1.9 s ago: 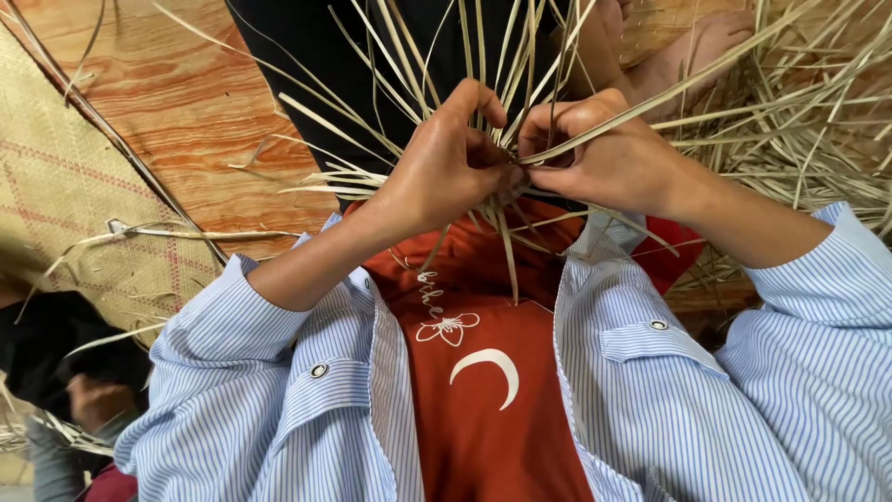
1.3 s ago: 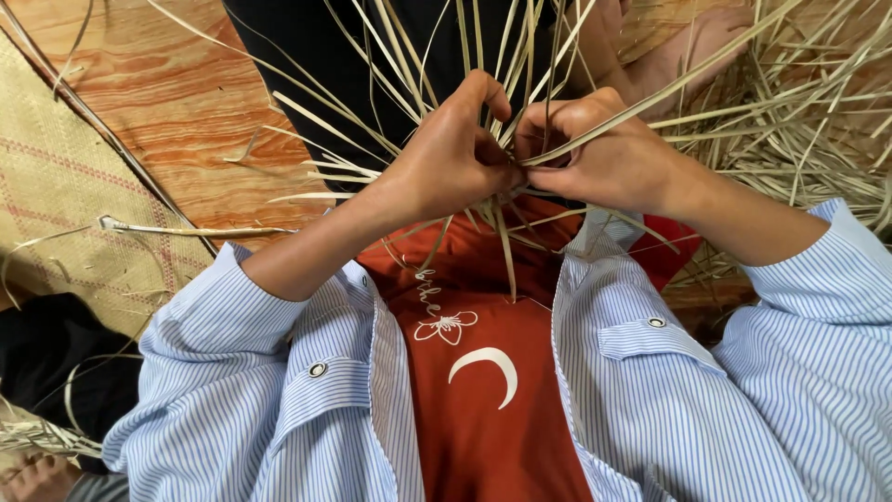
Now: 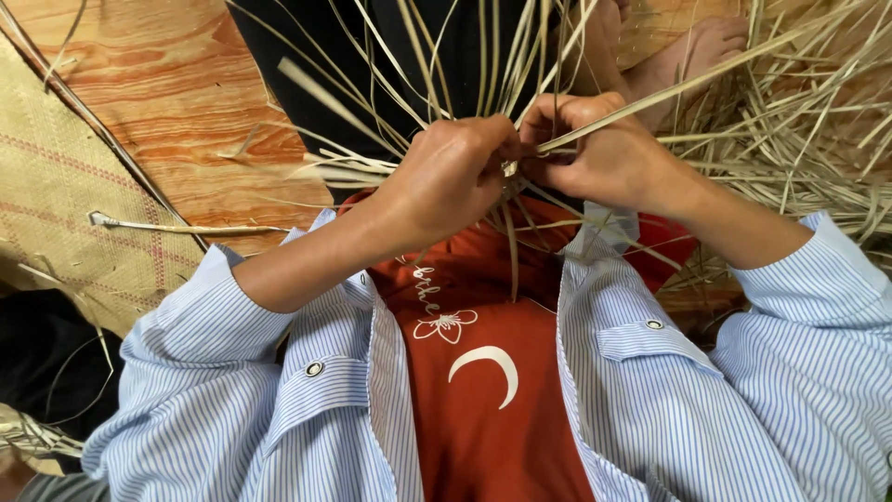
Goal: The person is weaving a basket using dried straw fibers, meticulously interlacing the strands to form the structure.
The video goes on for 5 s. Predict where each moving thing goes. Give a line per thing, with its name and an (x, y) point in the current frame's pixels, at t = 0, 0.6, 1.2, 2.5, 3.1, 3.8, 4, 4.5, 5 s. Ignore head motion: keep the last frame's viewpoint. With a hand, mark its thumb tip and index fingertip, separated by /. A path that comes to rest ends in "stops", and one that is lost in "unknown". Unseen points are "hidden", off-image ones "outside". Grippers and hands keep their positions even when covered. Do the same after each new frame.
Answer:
small partly woven straw basket: (510, 173) (494, 189) (491, 169) (530, 165) (525, 165) (523, 167) (528, 161) (543, 157) (555, 157)
left hand: (492, 181)/(510, 160) (429, 181)/(489, 157) (330, 204)/(322, 200) (495, 166)/(536, 161) (509, 145)/(539, 141) (519, 132)/(528, 150) (519, 142)/(536, 131) (549, 165)/(551, 150) (557, 167)/(552, 159)
right hand: (534, 174)/(526, 152) (545, 178)/(527, 156) (564, 173)/(550, 150) (587, 162)/(580, 135) (567, 157)/(553, 137) (564, 154)/(562, 136) (562, 150)/(557, 130) (570, 148)/(569, 134) (566, 152)/(571, 131)

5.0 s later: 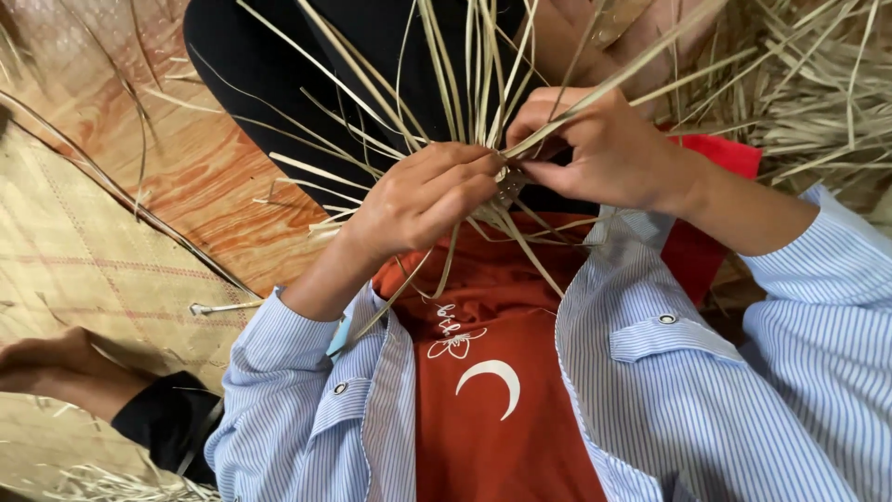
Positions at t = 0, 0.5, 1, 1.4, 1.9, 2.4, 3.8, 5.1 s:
left hand: (498, 189)/(487, 185) (490, 202)/(482, 195) (486, 200)/(472, 205) (481, 198)/(469, 210) (495, 217)/(505, 201) (508, 217)/(517, 203) (491, 195)/(508, 170) (479, 198)/(468, 198)
right hand: (525, 167)/(517, 148) (524, 173)/(512, 152) (528, 173)/(513, 151) (527, 176)/(517, 161) (517, 178)/(507, 172) (509, 175)/(501, 160) (518, 171)/(502, 136) (520, 173)/(472, 138)

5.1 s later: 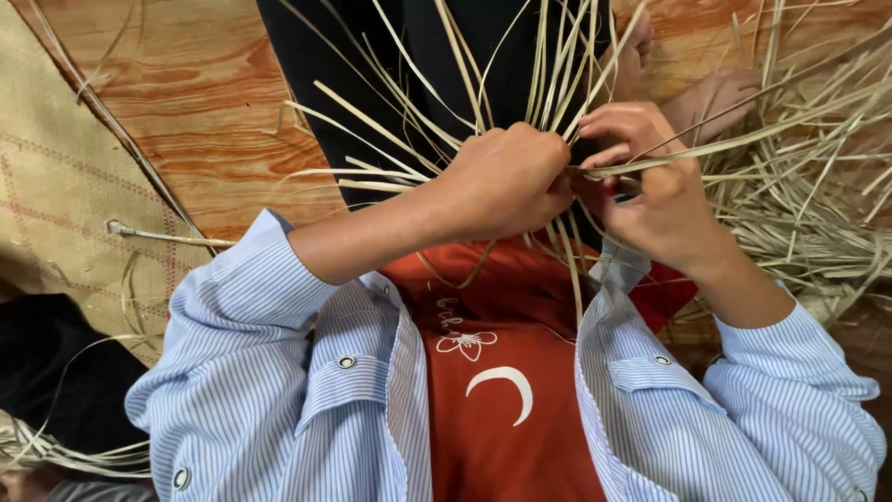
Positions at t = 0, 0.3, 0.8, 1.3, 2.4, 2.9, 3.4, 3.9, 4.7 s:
small partly woven straw basket: (569, 184) (567, 180) (559, 175) (545, 171) (539, 175) (554, 165) (604, 102) (546, 145) (549, 145)
left hand: (553, 189)/(534, 186) (559, 197)/(542, 178) (553, 201)/(542, 188) (548, 187)/(537, 186) (533, 173)/(539, 182) (547, 180)/(550, 180) (579, 124)/(584, 135) (534, 156)/(541, 163) (552, 146)/(537, 140)
right hand: (598, 179)/(586, 129) (575, 184)/(579, 144) (593, 173)/(593, 173) (570, 185)/(584, 186) (563, 187)/(563, 184) (595, 199)/(592, 187) (566, 158)/(580, 105) (586, 206)/(612, 152) (581, 122)/(577, 105)

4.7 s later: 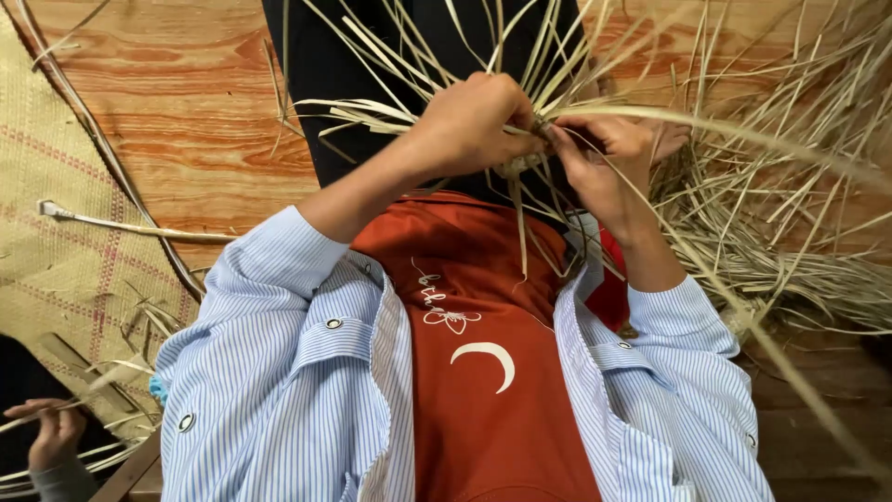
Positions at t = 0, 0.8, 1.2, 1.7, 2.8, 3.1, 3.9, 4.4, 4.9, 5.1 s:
small partly woven straw basket: (527, 148) (545, 192) (540, 182) (538, 176) (540, 175) (541, 172) (534, 170) (532, 177) stops
left hand: (531, 147)/(517, 142) (547, 193)/(543, 199) (539, 184)/(546, 182) (538, 170)/(547, 176) (522, 171)/(517, 176) (554, 150)/(550, 158) (550, 151)/(544, 148) (515, 179)/(519, 169) (527, 175)/(524, 174) (527, 176)/(523, 177)
right hand: (554, 132)/(553, 116) (564, 174)/(568, 172) (555, 167)/(558, 168) (551, 174)/(562, 162) (539, 189)/(541, 165) (547, 181)/(540, 159) (545, 172)/(543, 171) (539, 167)/(539, 166) stops

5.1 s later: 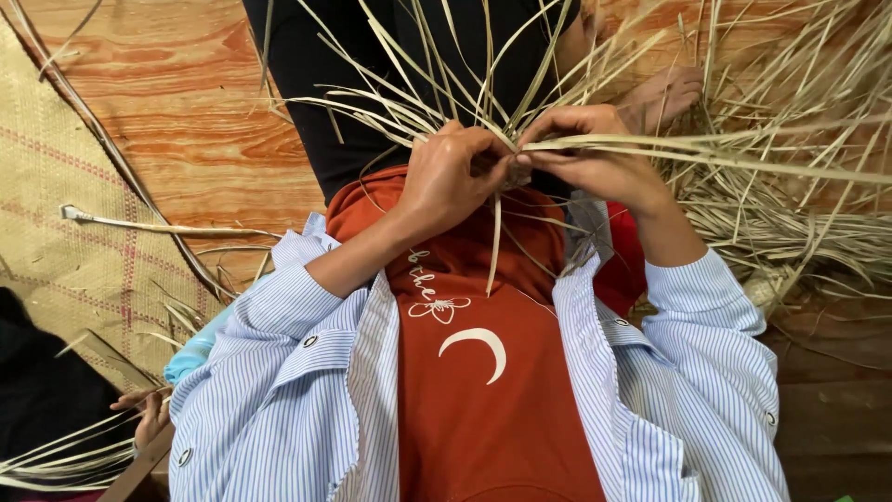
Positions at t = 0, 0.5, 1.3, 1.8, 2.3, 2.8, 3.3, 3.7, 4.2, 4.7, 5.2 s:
small partly woven straw basket: (511, 166) (509, 168) (511, 165) (507, 161) (498, 165) (503, 165) (505, 159) outside (533, 141) (520, 138) (520, 132)
left hand: (509, 166)/(506, 166) (507, 164)/(504, 173) (505, 153)/(497, 156) (436, 141)/(428, 139) (482, 169)/(478, 154) (500, 164)/(496, 175) (490, 154)/(502, 152) outside (520, 126)/(530, 127) (512, 122)/(524, 124) (513, 129)/(520, 96)
right hand: (520, 161)/(517, 149) (523, 170)/(522, 168) (521, 156)/(516, 151) (521, 162)/(517, 141) (508, 160)/(510, 146) (515, 159)/(513, 148) (535, 157)/(504, 136) outside (553, 127)/(555, 114) (538, 125)/(541, 111) (531, 125)/(541, 93)

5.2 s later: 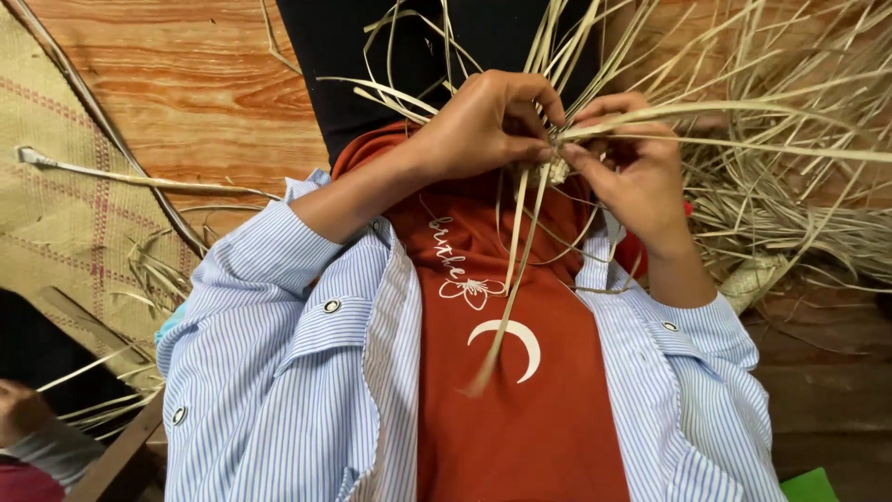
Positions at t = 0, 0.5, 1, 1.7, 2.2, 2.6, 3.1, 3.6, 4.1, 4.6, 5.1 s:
left hand: (546, 157)/(559, 126) (546, 144)/(541, 151) (534, 146)/(539, 146) (547, 147)/(548, 151) (546, 153)/(549, 164) (548, 162)/(553, 164) (553, 162)/(560, 162) (562, 157)/(561, 163) (558, 162)/(563, 164) (555, 171)/(556, 169) (555, 173)/(562, 167)
right hand: (563, 153)/(579, 122) (557, 160)/(561, 140) (550, 161)/(561, 141) (568, 157)/(577, 145) (559, 202)/(555, 197) (568, 198)/(561, 192) (572, 162)/(574, 156) (564, 167)/(564, 156) (568, 166)/(577, 151) (551, 206)/(552, 195) (568, 174)/(566, 164)

